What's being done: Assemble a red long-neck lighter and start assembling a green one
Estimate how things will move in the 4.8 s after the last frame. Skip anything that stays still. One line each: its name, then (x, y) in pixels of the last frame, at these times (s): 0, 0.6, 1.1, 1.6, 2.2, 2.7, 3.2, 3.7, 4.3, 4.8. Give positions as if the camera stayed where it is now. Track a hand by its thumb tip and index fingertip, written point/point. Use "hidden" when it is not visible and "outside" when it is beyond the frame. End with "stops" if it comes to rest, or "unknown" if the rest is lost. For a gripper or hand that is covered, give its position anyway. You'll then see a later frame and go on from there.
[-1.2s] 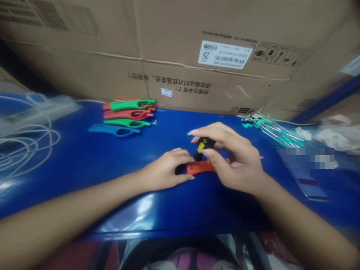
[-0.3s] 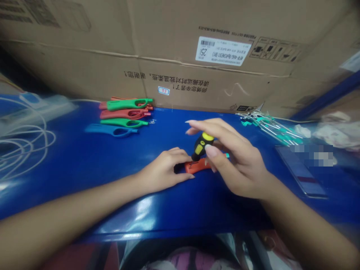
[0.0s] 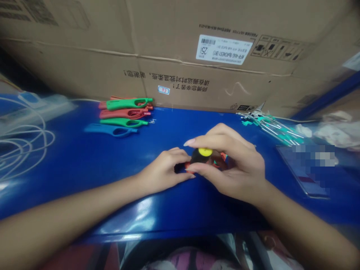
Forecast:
red long-neck lighter: (213, 162) (206, 163) (207, 163) (208, 164) (203, 162) (204, 157) (197, 122) (195, 111) (192, 110) (192, 110)
black and yellow screwdriver: hidden (203, 144) (202, 142) (201, 147) (239, 121) (262, 119) (255, 131) hidden hidden (266, 131)
green lighter shell half: (129, 101) (129, 101) (129, 101) (129, 101) (129, 101) (129, 101) (129, 101) (129, 101) (129, 101) (133, 91)
green lighter shell half: (129, 105) (129, 105) (129, 105) (129, 105) (129, 105) (129, 105) (129, 105) (129, 105) (129, 105) (133, 96)
left hand: (194, 175)/(195, 168) (195, 177)/(199, 164) (195, 178)/(198, 163) (195, 177)/(199, 164) (180, 167)/(192, 156) (182, 156)/(187, 152) (184, 125)/(185, 121) (184, 112)/(184, 109) (171, 126)/(168, 127) (143, 104)/(141, 105)
right hand: (189, 166)/(186, 148) (206, 144)/(197, 120) (211, 143)/(196, 118) (208, 147)/(195, 132) (245, 115)/(239, 92) (253, 122)/(252, 120) (256, 146)/(245, 134) (257, 142)/(249, 130) (251, 135)/(248, 126) (222, 140)/(215, 134)

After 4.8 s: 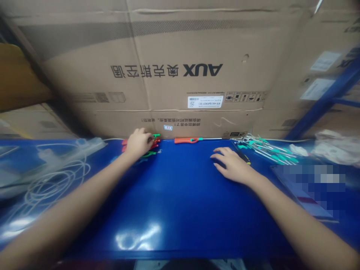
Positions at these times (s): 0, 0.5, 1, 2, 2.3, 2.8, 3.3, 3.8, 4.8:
green lighter shell half: (147, 136) (149, 132) (186, 170) (189, 170) (188, 170) (189, 170) (189, 170) (190, 169) (182, 164)
green lighter shell half: (147, 138) (149, 134) (187, 173) (189, 173) (187, 173) (194, 185) (191, 181) (191, 181) (195, 182)
left hand: (153, 140)/(152, 140) (152, 135)/(150, 138) (194, 175)/(193, 178) (185, 178)/(188, 168) (185, 178)/(188, 167) (184, 175)/(186, 163) (187, 176)/(188, 168) (182, 179)/(189, 175) (189, 188)/(192, 180)
right hand: (215, 163)/(211, 159) (229, 158)/(227, 152) (231, 156)/(229, 150) (203, 179)/(205, 179) (203, 175)/(205, 177) (205, 175)/(208, 179) (203, 178)/(202, 172) (202, 177)/(200, 176) (264, 152)/(264, 150)

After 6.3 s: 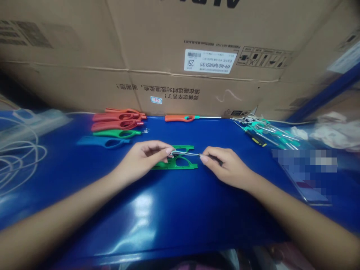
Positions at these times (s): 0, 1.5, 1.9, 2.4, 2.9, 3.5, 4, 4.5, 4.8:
green lighter shell half: (175, 164) (175, 164) (175, 164) (174, 164) (175, 165) (178, 169) (177, 170) (178, 171) (180, 168)
metal nozzle tube with wires: (199, 155) (205, 162) (199, 166) (198, 164) (199, 166) (199, 171) (199, 172) (201, 171) hidden
left hand: (174, 151)/(174, 151) (172, 153)/(173, 152) (170, 162)/(176, 160) (170, 162)/(176, 160) (172, 163)/(179, 160) (176, 166)/(183, 163) (173, 168)/(183, 164) (175, 171)/(178, 172) (173, 171)/(177, 170)
right hand: (201, 158)/(205, 165) (209, 166)/(204, 163) (203, 168)/(198, 167) (203, 166)/(198, 164) (202, 170)/(197, 164) (197, 170)/(202, 172) (197, 170)/(202, 172) (197, 169)/(202, 172) (199, 167)/(204, 171)

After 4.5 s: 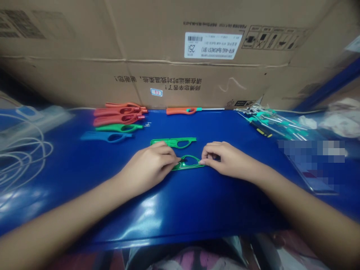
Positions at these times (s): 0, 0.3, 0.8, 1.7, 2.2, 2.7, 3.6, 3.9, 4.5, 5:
metal nozzle tube with wires: (204, 163) hidden hidden (217, 161) (216, 162) (217, 161) (217, 159) stops
left hand: (178, 163)/(181, 164) (176, 163)/(179, 162) (180, 166)/(183, 156) (180, 168)/(190, 159) (180, 168)/(189, 162) (178, 168)/(190, 164) (178, 168)/(188, 165) (178, 168)/(189, 165) (176, 168)/(193, 165) (176, 167)/(194, 165)
right hand: (200, 161)/(205, 164) (202, 159)/(207, 163) (203, 158)/(208, 162) (198, 161)/(194, 162) (199, 164)/(201, 164) (202, 180)/(204, 176) (201, 167)/(195, 166) (201, 167)/(195, 165) (202, 166)/(194, 165) (201, 165)/(197, 165)

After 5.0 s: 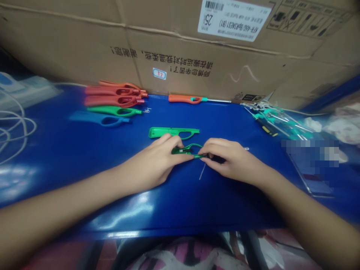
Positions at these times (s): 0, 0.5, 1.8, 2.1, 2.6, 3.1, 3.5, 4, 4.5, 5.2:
small teal trigger piece: hidden hidden hidden hidden hidden (263, 114) (232, 126) (214, 137) (215, 133) (218, 129)
left hand: (177, 159)/(196, 158) (176, 159)/(195, 157) (180, 158)/(191, 149) stops
right hand: (204, 159)/(199, 159) (204, 161)/(198, 162) (207, 154)/(203, 156) (253, 113)/(248, 107) (257, 123)/(252, 115) (258, 117)/(257, 107) (222, 127)/(222, 127) (212, 142)/(214, 128) (217, 130)/(220, 134) (222, 130)/(220, 132)

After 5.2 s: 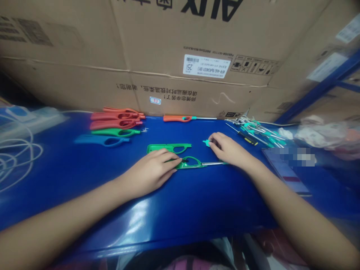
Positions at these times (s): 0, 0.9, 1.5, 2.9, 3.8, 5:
small teal trigger piece: (207, 143) (210, 147) (194, 161) (189, 166) stops
left hand: (176, 170)/(184, 164) (177, 170)/(184, 163) (178, 171)/(186, 164) (178, 174)/(186, 167) (179, 174)/(186, 165) (179, 175)/(192, 165)
right hand: (210, 143)/(209, 145) (213, 137)/(216, 141) (202, 162)/(199, 166) (199, 168)/(199, 173) (198, 167)/(197, 171) (200, 170)/(199, 174)

